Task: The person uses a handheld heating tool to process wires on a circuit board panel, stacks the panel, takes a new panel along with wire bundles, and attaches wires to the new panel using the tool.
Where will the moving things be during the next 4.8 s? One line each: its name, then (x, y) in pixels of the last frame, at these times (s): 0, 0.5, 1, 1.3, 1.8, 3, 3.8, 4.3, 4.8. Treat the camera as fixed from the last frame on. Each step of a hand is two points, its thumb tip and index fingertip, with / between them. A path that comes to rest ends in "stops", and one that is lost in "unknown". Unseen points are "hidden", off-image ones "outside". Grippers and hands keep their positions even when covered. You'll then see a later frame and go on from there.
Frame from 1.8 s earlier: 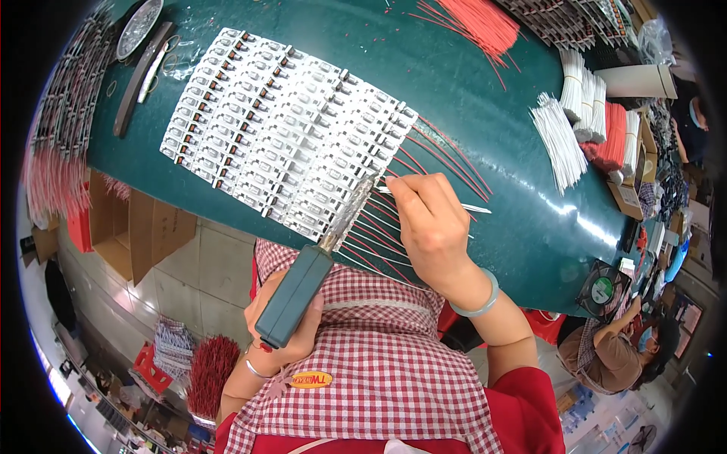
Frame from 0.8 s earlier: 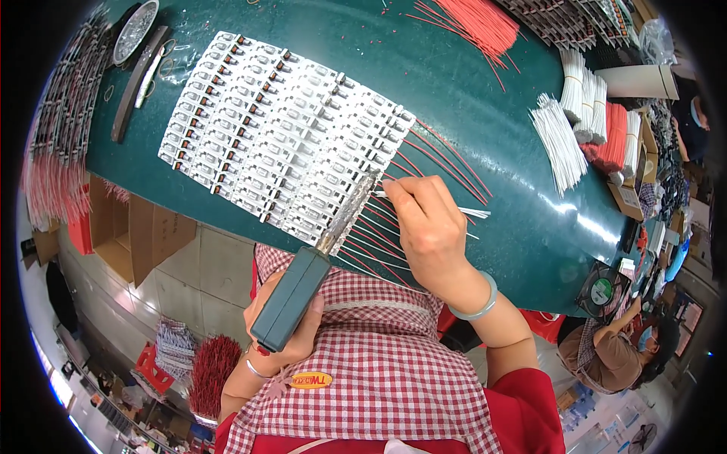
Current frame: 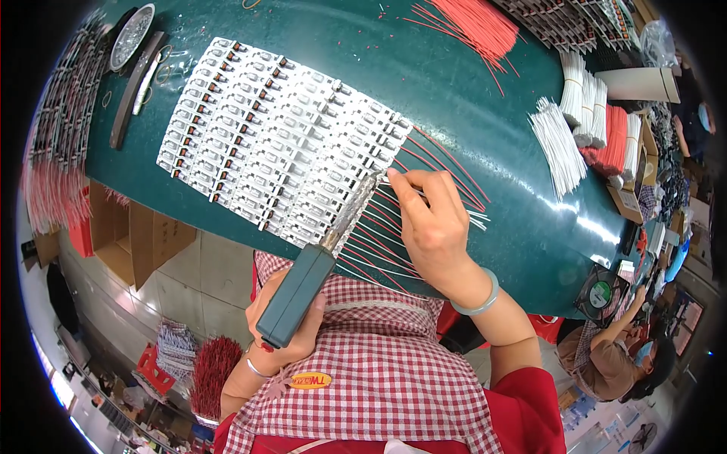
dark green soldering gun: (306, 280) (314, 279) (304, 284) (308, 277) (322, 269) (325, 258) (316, 258) (330, 249) (311, 257)
small bunch of white wires: (466, 213) (469, 222) (469, 220) (474, 215) (473, 208) (478, 199) (484, 191) (483, 196) (485, 190)
left hand: (315, 302)/(309, 283) (318, 296)/(317, 280) (315, 303)/(309, 284) (317, 299)/(313, 281) (323, 289)/(321, 276) (328, 280)/(327, 265) (325, 284)/(322, 265) (334, 271)/(332, 257) (325, 282)/(319, 261)
right hand: (404, 197)/(396, 171) (400, 204)/(397, 180) (401, 200)/(394, 180) (405, 197)/(403, 172) (404, 187)/(399, 170) (410, 174)/(406, 160) (417, 175)/(416, 153) (417, 176)/(413, 149) (422, 171)/(417, 144)

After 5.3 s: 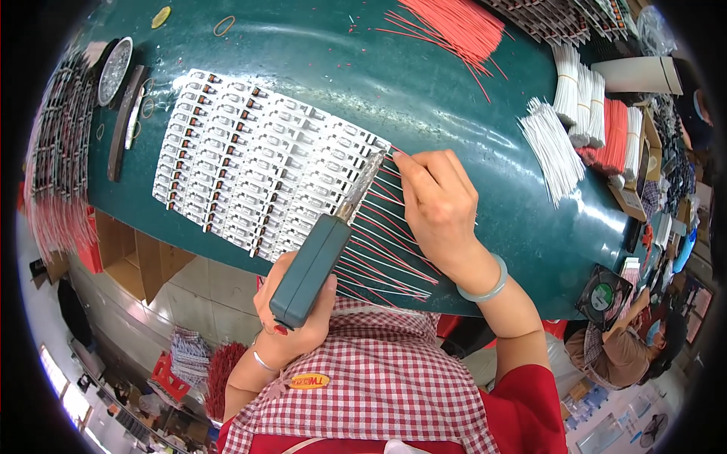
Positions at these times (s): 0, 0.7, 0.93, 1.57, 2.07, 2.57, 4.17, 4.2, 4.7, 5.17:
dark green soldering gun: (319, 257) (302, 273) (298, 280) (300, 300) (283, 310) (245, 272) (226, 320) (229, 320) (263, 321) (259, 323)
handful of white wires: hidden hidden hidden hidden hidden (549, 137) (367, 272) stops
left hand: (326, 283)/(324, 268) (317, 293)/(310, 274) (316, 299)/(307, 280) (310, 318)/(303, 302) (301, 320)/(292, 303) (275, 294)/(253, 267) (249, 336)/(225, 313) (252, 336)/(227, 314) (274, 336)/(266, 327) (270, 335)/(260, 327)
right hand: (407, 171)/(400, 157) (406, 168)/(402, 156) (407, 168)/(403, 157) (379, 222)/(372, 208) (378, 217)/(370, 207) (522, 149)/(531, 135) (317, 264)/(293, 256) (311, 269)/(290, 258) stops

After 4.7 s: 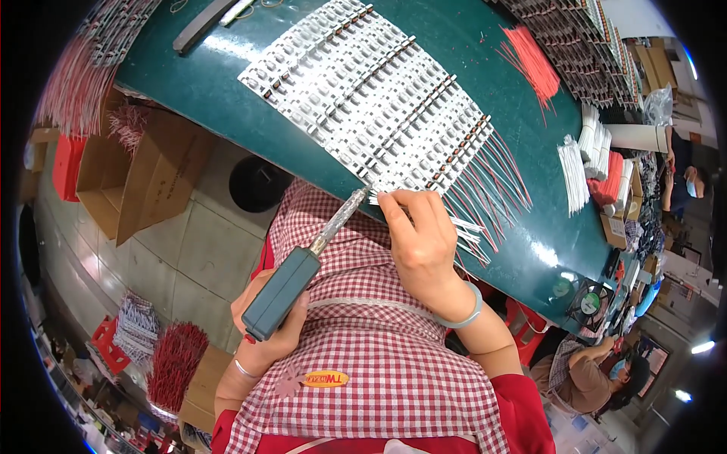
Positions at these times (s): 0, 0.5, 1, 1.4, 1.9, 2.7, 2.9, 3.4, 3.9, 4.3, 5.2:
dark green soldering gun: (291, 281) (294, 279) (284, 282) (297, 274) (295, 277) (308, 266) (311, 266) (293, 275) (311, 261) (317, 258) (320, 254)
handful of white wires: (458, 229) (459, 229) (464, 226) (463, 225) (463, 224) (470, 217) (470, 217) (470, 215) (475, 208) (475, 207) (481, 199)
left hand: (300, 301)/(293, 288) (303, 296)/(297, 284) (296, 302)/(291, 285) (306, 291)/(300, 275) (307, 290)/(301, 276) (313, 282)/(311, 266) (314, 282)/(312, 269) (306, 289)/(299, 272) (317, 275)/(314, 259) (319, 274)/(316, 257) (327, 264)/(322, 245)
right hand: (393, 222)/(387, 194) (394, 220)/(387, 194) (397, 220)/(396, 190) (399, 212)/(395, 185) (398, 213)/(395, 185) (407, 206)/(404, 177) (406, 206)/(404, 177) (405, 207)/(404, 178) (413, 200)/(410, 168) (412, 198)/(410, 167) (419, 191)/(419, 160)

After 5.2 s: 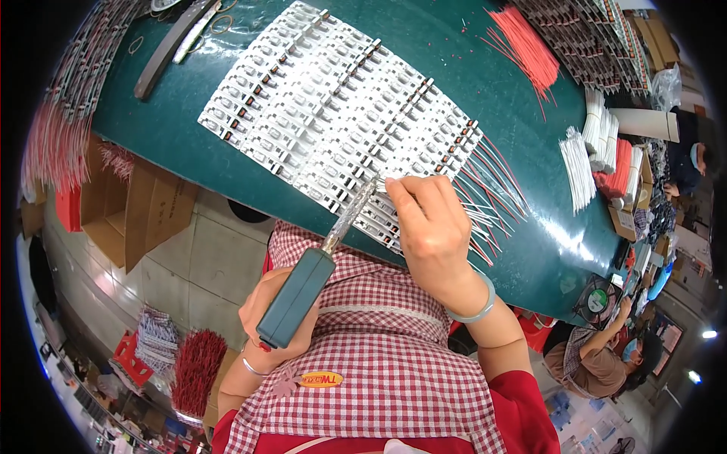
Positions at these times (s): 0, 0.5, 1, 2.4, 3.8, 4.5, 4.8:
dark green soldering gun: (304, 284) (296, 289) (306, 279) (319, 264) (328, 259) (326, 253) (335, 248)
handful of white wires: (468, 216) (466, 212) (473, 205) (479, 193) (486, 185) (491, 176) (490, 175)
left hand: (313, 292)/(305, 275) (308, 298)/(305, 284) (313, 291)/(309, 272) (324, 275)/(318, 256) (327, 270)/(321, 252) (331, 263)/(326, 240) (335, 258)/(329, 239)
right hand: (401, 210)/(396, 180) (399, 209)/(395, 181) (411, 196)/(400, 170) (414, 194)/(410, 160) (419, 183)/(416, 151) (425, 175)/(425, 143) (424, 177)/(422, 143)

